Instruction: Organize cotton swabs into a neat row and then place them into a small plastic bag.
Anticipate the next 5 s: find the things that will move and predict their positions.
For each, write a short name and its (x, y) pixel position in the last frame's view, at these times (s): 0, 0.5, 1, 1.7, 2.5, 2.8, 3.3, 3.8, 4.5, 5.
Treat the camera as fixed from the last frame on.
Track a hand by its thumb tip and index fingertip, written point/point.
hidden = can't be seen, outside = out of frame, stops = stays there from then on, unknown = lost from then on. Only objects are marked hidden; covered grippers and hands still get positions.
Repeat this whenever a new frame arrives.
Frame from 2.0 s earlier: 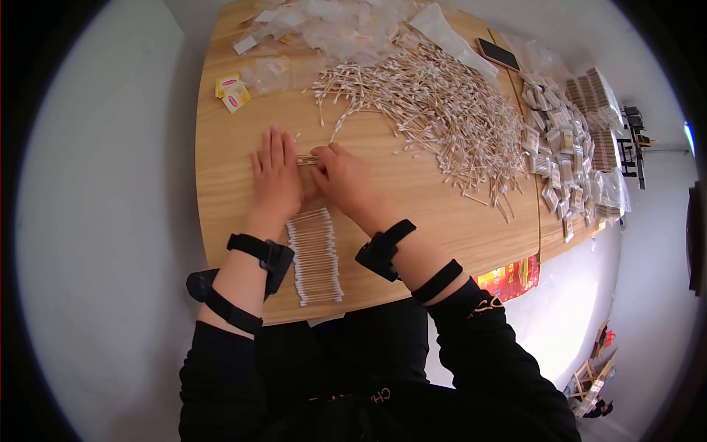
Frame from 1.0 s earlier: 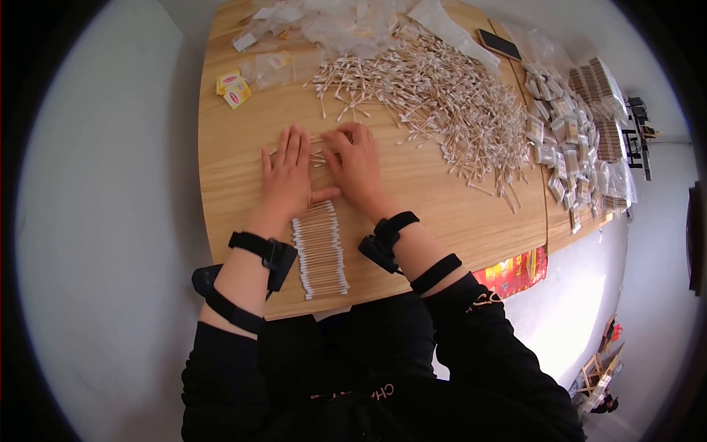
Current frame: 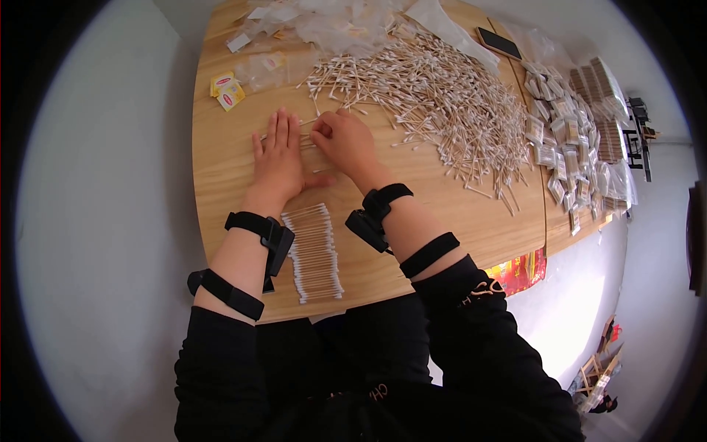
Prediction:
row of cotton swabs: (314, 253) (314, 253) (314, 253) (314, 253) (314, 253) (314, 253) (314, 253) (315, 242) stops
small bunch of cotton swabs: (307, 135) (313, 155) (311, 151) (314, 149) (313, 157) (308, 160) (302, 175) (308, 185) (309, 183) hidden
right hand: (315, 135)/(318, 133) (319, 150)/(320, 146) (343, 152)/(345, 140) (354, 151)/(348, 137) (335, 131)/(330, 123) (354, 130)/(339, 124) (336, 142)/(323, 132) (336, 146)/(323, 135) (350, 143)/(332, 133) (354, 168)/(340, 152)

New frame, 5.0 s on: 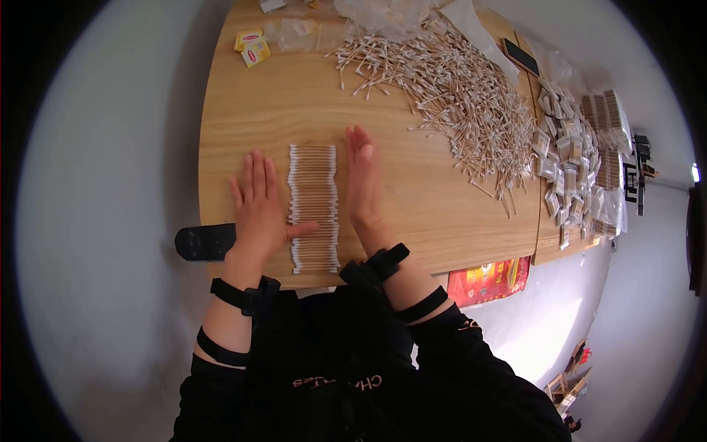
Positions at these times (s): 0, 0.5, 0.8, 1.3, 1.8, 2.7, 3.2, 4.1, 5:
few loose cotton swabs: hidden hidden hidden hidden hidden (375, 75) (346, 127) (349, 128) (337, 121)
left hand: (310, 226)/(267, 156) (314, 213)/(271, 145) (321, 204)/(282, 139) unknown
right hand: (370, 143)/(356, 126) (377, 155)/(367, 135) (357, 145)/(352, 126) (349, 199)/(349, 171) (359, 194)/(360, 168) (348, 79)/(374, 73) (341, 120)/(345, 113) (364, 131)/(368, 124) (386, 150)/(392, 146)

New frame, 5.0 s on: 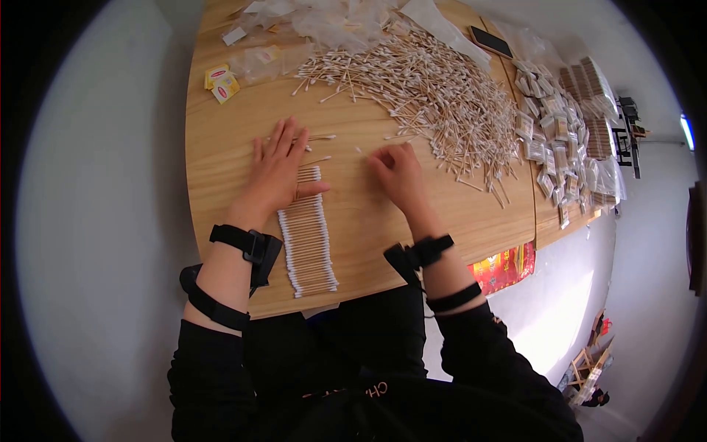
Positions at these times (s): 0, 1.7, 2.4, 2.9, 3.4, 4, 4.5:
few loose cotton swabs: (316, 141) (312, 139) (310, 142) (300, 152) (301, 152) hidden hidden
left hand: (322, 191)/(302, 129) (315, 203)/(290, 142) unknown
right hand: (369, 161)/(374, 156) (321, 129)/(322, 124) (323, 151)/(321, 147) (315, 137)/(310, 135) (342, 122)/(329, 113) (336, 127)/(331, 114) (408, 142)/(423, 119)

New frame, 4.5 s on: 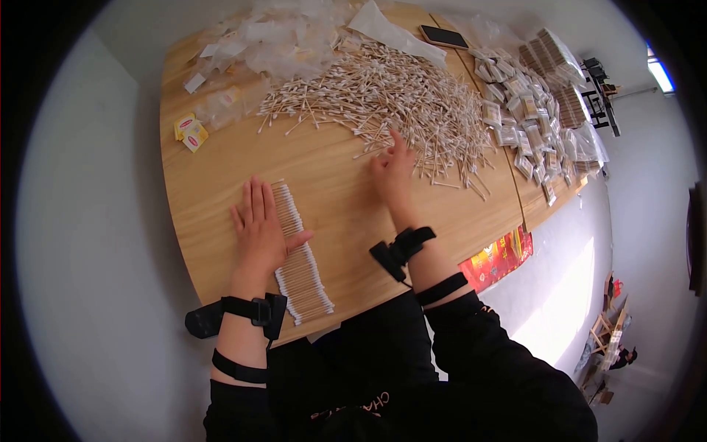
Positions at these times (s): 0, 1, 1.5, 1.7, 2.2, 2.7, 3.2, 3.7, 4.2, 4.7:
wooden cotton swab: hidden (254, 167) (258, 159) (265, 161) (274, 180) (277, 180) hidden hidden hidden hidden
pair of cotton swabs: hidden hidden hidden hidden (283, 137) (287, 155) (274, 164) (274, 171) (271, 175) (277, 176)
right hand: (376, 157)/(387, 132) (303, 139)/(300, 127) (264, 162)/(272, 156) (267, 165)/(270, 158) (298, 146)/(297, 128) (290, 155)/(292, 150) (284, 163)/(287, 156) (283, 172)/(284, 163) (281, 169)/(279, 161) (292, 179)/(292, 170)

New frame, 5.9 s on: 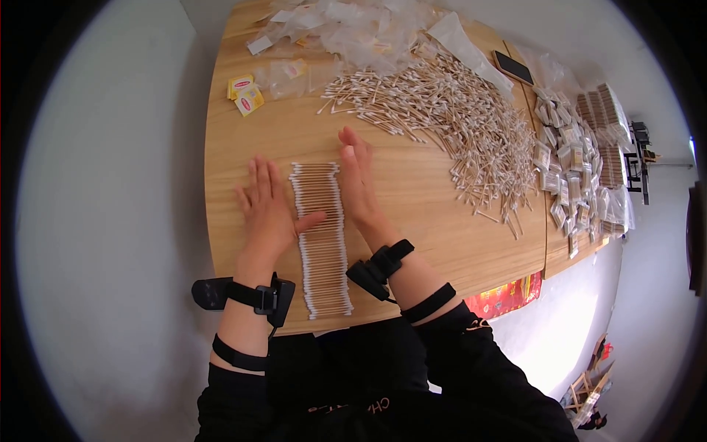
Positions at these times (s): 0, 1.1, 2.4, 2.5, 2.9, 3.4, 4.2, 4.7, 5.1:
few loose cotton swabs: hidden (402, 147) (358, 126) (346, 128) (320, 147) (324, 150) (321, 150) (314, 150) hidden
right hand: (347, 148)/(348, 130) (404, 155)/(406, 151) (367, 131)/(368, 126) (356, 130)/(356, 128) (362, 148)/(362, 138) (354, 149)/(357, 143) (345, 131)/(341, 123) (352, 128)/(343, 116) (388, 147)/(373, 134)

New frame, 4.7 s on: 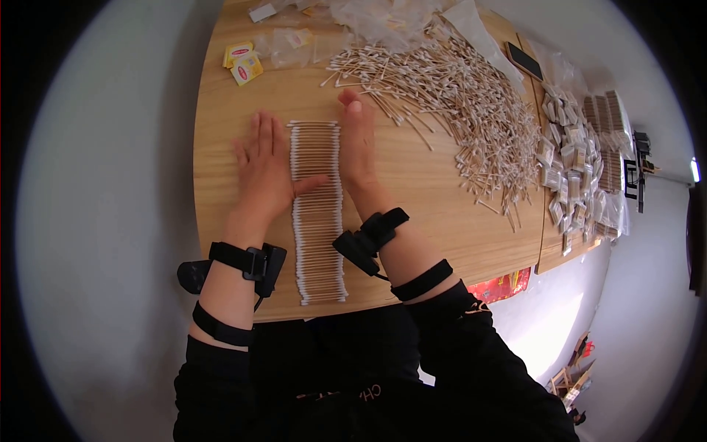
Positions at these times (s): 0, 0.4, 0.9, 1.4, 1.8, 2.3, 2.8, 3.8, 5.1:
row of cotton swabs: (317, 211) (314, 212) (315, 203) (312, 201) (312, 194) (314, 191) (313, 188) (318, 191) (318, 191)
left hand: (322, 178)/(272, 115) (305, 208)/(259, 143) (348, 306)/(328, 258) (341, 281)/(329, 245) (340, 273)/(327, 235) (322, 275)/(312, 240) (343, 303)/(327, 250) (302, 259)/(280, 302) (269, 288)/(273, 280)
right hand: (357, 103)/(347, 91) (394, 126)/(377, 112) (419, 218)/(412, 195) (408, 219)/(406, 198) (402, 222)/(401, 201) (400, 220)/(405, 198) (398, 226)/(402, 203) (382, 142)/(373, 144) (292, 294)/(299, 277)

